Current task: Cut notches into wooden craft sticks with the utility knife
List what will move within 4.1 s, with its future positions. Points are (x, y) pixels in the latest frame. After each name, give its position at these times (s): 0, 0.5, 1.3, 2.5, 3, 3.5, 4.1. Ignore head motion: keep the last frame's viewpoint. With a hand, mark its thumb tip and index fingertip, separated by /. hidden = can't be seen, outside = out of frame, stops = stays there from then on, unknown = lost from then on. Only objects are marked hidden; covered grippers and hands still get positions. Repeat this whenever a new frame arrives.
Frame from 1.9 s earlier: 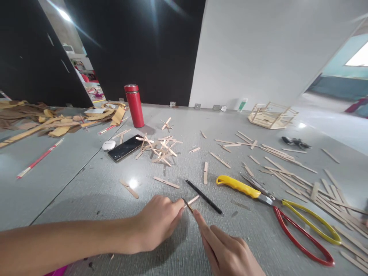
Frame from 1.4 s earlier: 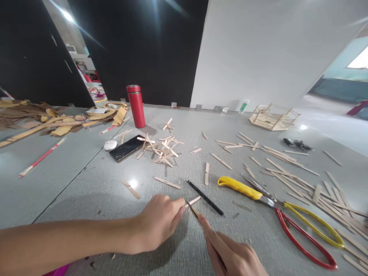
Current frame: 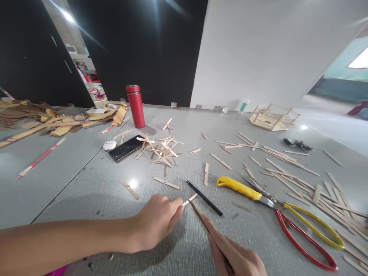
wooden craft stick: (188, 201) (189, 202) (187, 201) (195, 195) (205, 227) (186, 199) (188, 200)
slim metal utility knife: (202, 220) (196, 219) (193, 216) (205, 218) (207, 219) (210, 221) (196, 214)
left hand: (181, 205)/(172, 219) (181, 208)/(176, 222) (179, 210)/(175, 223) (177, 204)/(185, 204) (182, 242)/(194, 249) (176, 206)/(181, 213) (179, 201)/(174, 215)
right hand: (213, 242)/(201, 215) (207, 239)/(196, 215) (211, 239)/(197, 209) (212, 233)/(203, 208) unknown

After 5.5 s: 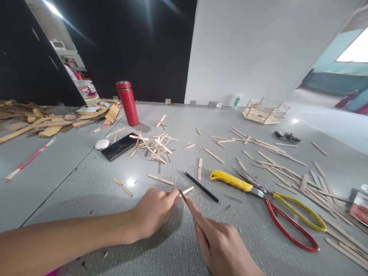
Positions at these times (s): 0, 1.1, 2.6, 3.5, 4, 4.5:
wooden craft stick: (184, 192) (184, 193) (182, 192) (184, 196) (194, 190) (207, 235)
slim metal utility knife: (187, 202) (194, 208) (188, 206) (187, 205) (196, 207) (204, 224)
left hand: (176, 197)/(172, 206) (176, 197)/(172, 209) (175, 200)/(171, 212) (175, 203)/(173, 214) (177, 202)/(183, 198) (176, 236)/(185, 232)
right hand: (202, 223)/(189, 199) (207, 220)/(194, 212) (203, 223)/(189, 202) (205, 224)/(190, 202) (203, 226)/(198, 198) (208, 224)/(197, 206)

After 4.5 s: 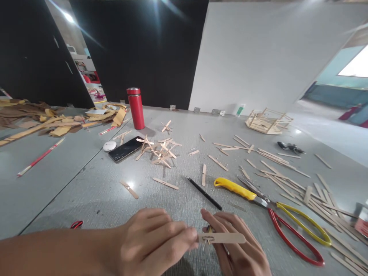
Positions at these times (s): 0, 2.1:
wooden craft stick: (214, 238) (197, 207)
slim metal utility knife: (209, 229) (216, 225)
left hand: (184, 239)/(193, 235) (179, 222)/(193, 215)
right hand: (213, 230)/(202, 212) (217, 231)/(209, 220)

